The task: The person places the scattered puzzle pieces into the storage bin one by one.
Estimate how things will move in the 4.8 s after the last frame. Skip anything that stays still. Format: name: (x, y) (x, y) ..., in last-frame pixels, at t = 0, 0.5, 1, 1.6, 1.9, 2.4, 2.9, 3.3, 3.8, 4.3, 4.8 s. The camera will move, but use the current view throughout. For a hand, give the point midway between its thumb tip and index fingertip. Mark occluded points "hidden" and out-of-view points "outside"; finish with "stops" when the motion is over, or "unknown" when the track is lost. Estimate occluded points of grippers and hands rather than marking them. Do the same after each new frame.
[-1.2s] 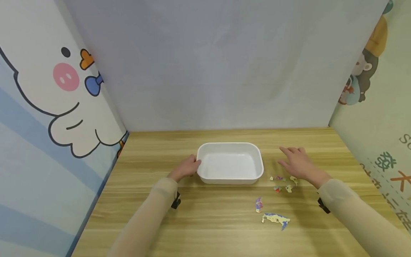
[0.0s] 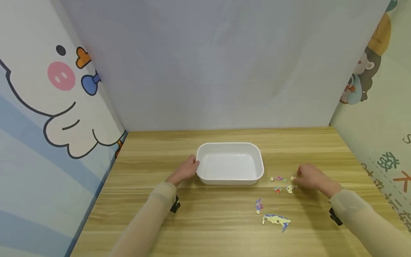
yellow puzzle piece with thin stem: (293, 178) (293, 178) (294, 179) (293, 175) (293, 172) (272, 159) (245, 154) (228, 159) (217, 161) (213, 162) (211, 164)
right hand: (288, 176) (288, 177) (289, 178) (290, 179) (289, 174) (267, 159) (243, 156) (226, 155) (213, 155) (209, 156) (206, 157)

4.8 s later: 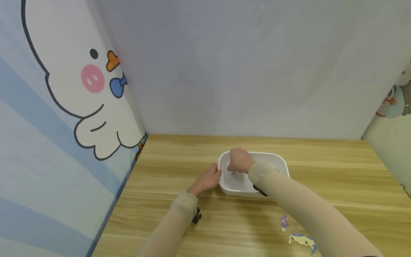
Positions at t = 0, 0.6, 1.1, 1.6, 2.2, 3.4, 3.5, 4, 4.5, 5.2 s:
right hand: (228, 165) (226, 164) (228, 164) (233, 159) (254, 162) (293, 169) (296, 173) (306, 185) (314, 204) (312, 209)

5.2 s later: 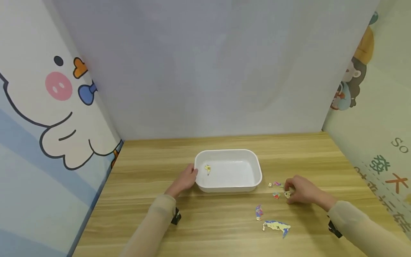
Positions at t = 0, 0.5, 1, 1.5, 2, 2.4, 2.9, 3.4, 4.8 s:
small pale yellow puzzle piece: (287, 194) (288, 195) (288, 193) (285, 183) (275, 172) (267, 167) (256, 164) (241, 161) hidden
right hand: (280, 193) (280, 193) (280, 192) (277, 181) (268, 171) (260, 166) (251, 163) (236, 160) (220, 162)

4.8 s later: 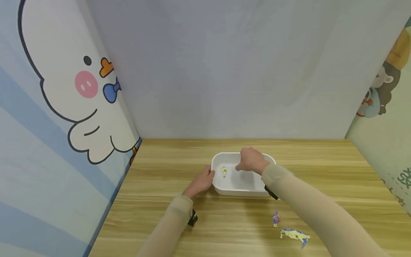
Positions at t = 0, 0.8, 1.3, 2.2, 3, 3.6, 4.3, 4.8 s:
right hand: (236, 164) (228, 166) (226, 165) (227, 165) (233, 161) (244, 159) (264, 159) (281, 170)

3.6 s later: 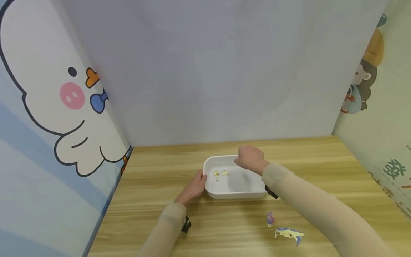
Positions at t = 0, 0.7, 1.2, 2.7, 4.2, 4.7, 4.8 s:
red and teal puzzle piece: hidden (287, 202) (287, 202) (286, 202) (287, 203) (284, 188) (282, 184)
right hand: (236, 159) (256, 157) (273, 167) (282, 196) (281, 199) (279, 186) (277, 183)

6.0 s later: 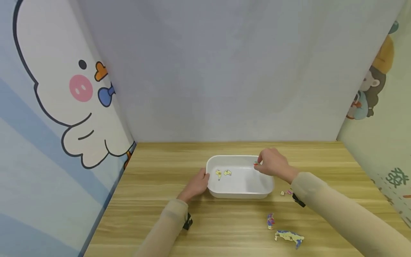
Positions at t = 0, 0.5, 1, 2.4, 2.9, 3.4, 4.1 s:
red and teal puzzle piece: (256, 163) (246, 162) (239, 163) (234, 173) stops
right hand: (252, 164) (247, 161) (237, 163) (231, 169) (234, 166) (251, 163) (269, 167)

